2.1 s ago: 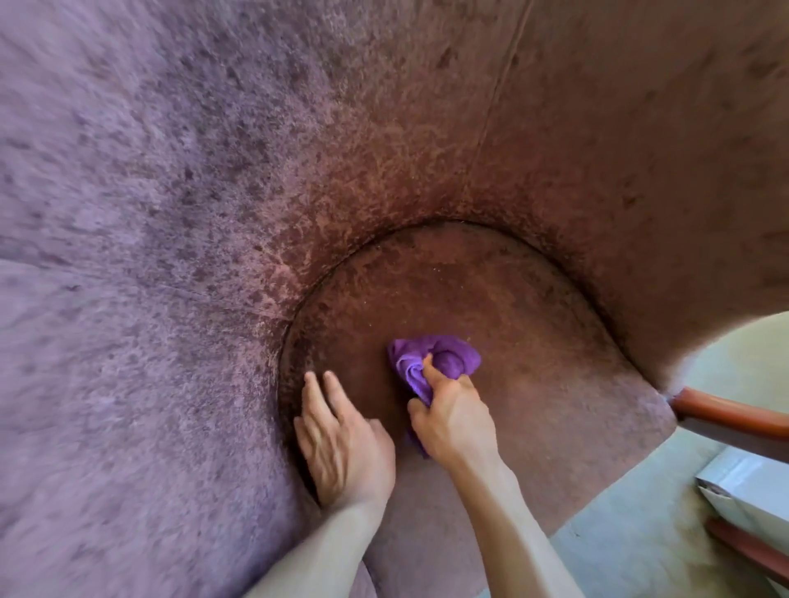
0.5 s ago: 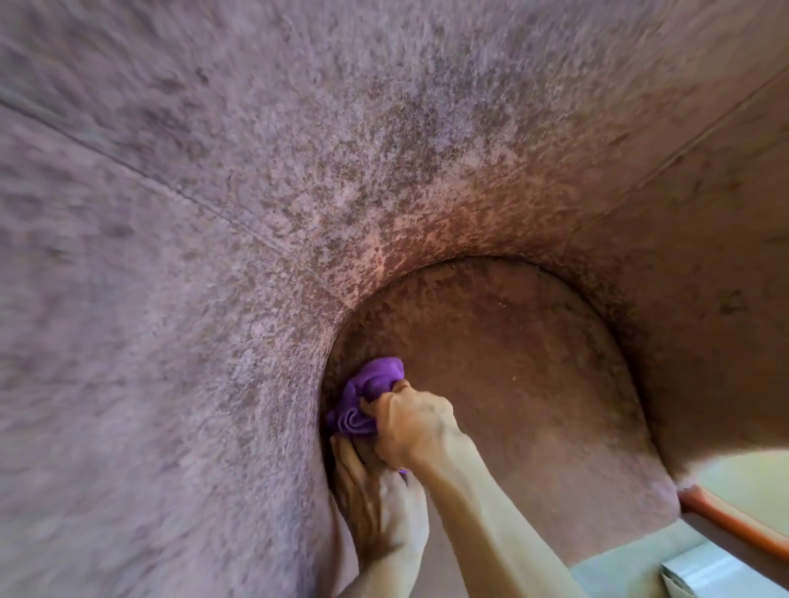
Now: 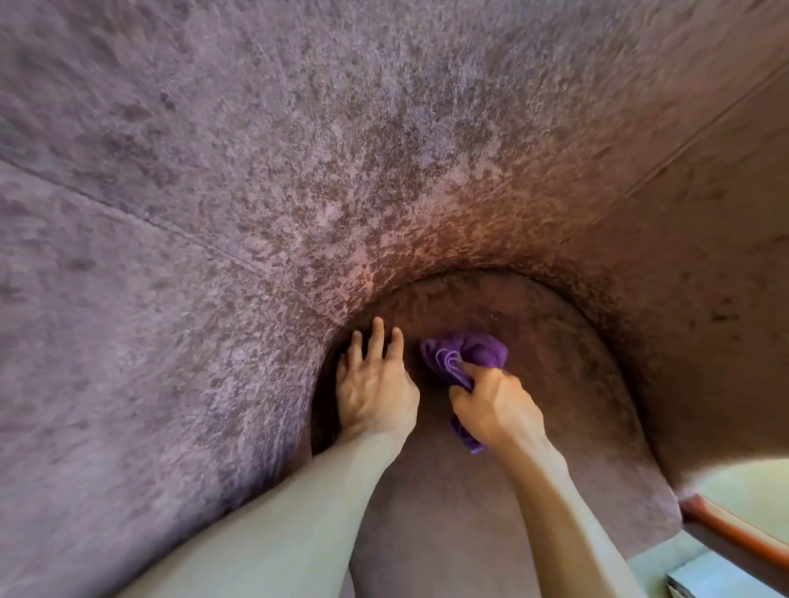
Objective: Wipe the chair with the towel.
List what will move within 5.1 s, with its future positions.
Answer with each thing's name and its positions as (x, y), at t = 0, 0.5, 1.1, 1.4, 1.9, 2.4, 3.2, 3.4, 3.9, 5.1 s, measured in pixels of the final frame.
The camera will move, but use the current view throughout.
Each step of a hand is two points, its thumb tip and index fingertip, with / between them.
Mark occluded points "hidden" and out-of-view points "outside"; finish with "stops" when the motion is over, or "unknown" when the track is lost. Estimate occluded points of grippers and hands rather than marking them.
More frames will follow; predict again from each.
purple towel: (464, 358) (527, 306) (415, 325) (515, 299) (385, 320) (520, 454) (518, 400) (526, 407) (494, 373) (497, 419)
left hand: (387, 367)/(383, 324) (386, 368)/(398, 323) (392, 366)/(398, 346) (381, 384)/(367, 332) (368, 383)/(354, 339) (415, 418)/(433, 371) (400, 407)/(429, 371) (399, 407)/(429, 372) (363, 345)/(385, 325) (386, 341)/(384, 339)
right hand: (457, 386)/(460, 357) (490, 337)/(519, 305) (398, 360)/(401, 317) (473, 320)/(495, 298) (386, 358)/(377, 339) (527, 491)/(507, 461) (486, 421)/(497, 403) (505, 431)/(512, 404) (449, 393)/(475, 361) (464, 452)/(475, 431)

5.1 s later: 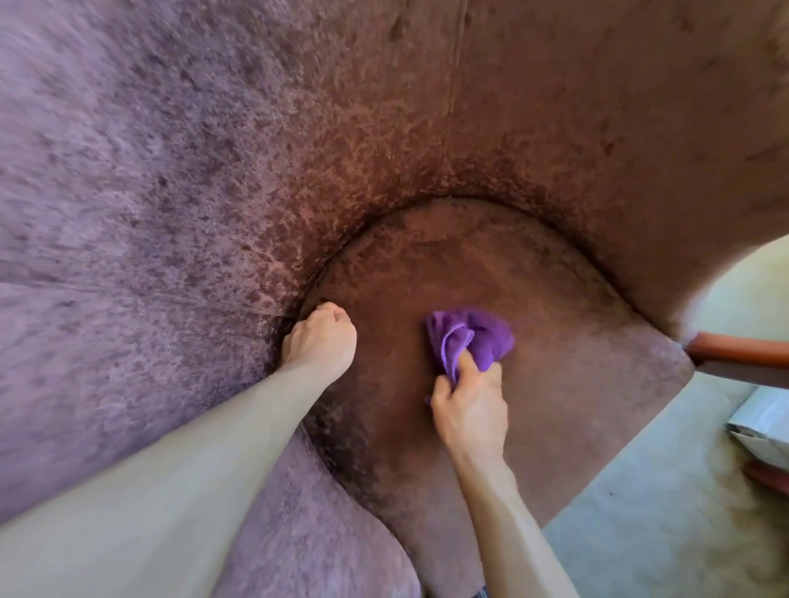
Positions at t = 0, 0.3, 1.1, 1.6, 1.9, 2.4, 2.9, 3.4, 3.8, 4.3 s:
purple towel: (467, 340) (351, 430) (643, 418) (569, 428) (576, 424) (548, 291) (452, 298) (479, 265) (455, 249) (371, 272)
left hand: (333, 312)/(338, 311) (333, 301)/(328, 311) (405, 351)/(417, 317) (461, 400)/(491, 365) (490, 410)/(509, 380) (424, 352)/(430, 308) (377, 335)/(385, 300) (378, 330)/(387, 300) (377, 331)/(388, 297) (346, 341)/(330, 314)
right hand: (446, 383)/(453, 360) (358, 476)/(341, 419) (598, 439)/(607, 435) (546, 457)/(539, 446) (548, 455)/(542, 432) (512, 326)/(520, 315) (457, 334)/(450, 288) (484, 293)/(475, 266) (447, 288)/(451, 253) (350, 320)/(354, 301)

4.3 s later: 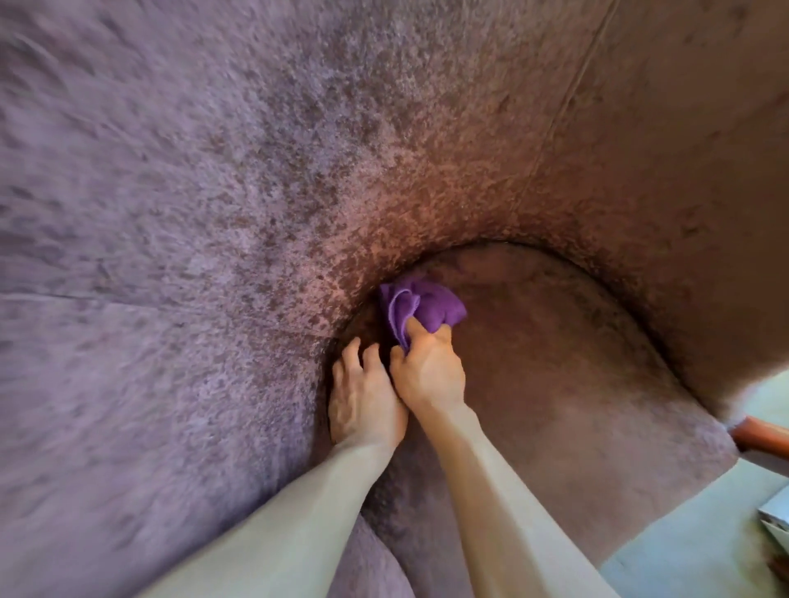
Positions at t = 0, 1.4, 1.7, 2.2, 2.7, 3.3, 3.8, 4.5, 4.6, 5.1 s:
purple towel: (420, 307) (523, 374) (439, 501) (430, 382) (408, 413) (562, 404) (495, 362) (433, 373) (418, 402) (503, 437)
left hand: (388, 371)/(374, 341) (403, 404)/(425, 366) (397, 399)/(423, 368) (389, 342)/(391, 329) (387, 358)/(397, 330) (392, 361)/(387, 333) (399, 358)/(382, 331) (392, 360)/(393, 333) (393, 356)/(393, 337) (607, 395)/(539, 380)
right hand: (394, 351)/(399, 331) (501, 415)/(512, 368) (411, 548)/(423, 483) (400, 422)/(405, 383) (395, 469)/(387, 438) (506, 430)/(523, 407) (473, 400)/(476, 386) (395, 421)/(405, 385) (383, 450)/(394, 430) (501, 521)/(442, 459)

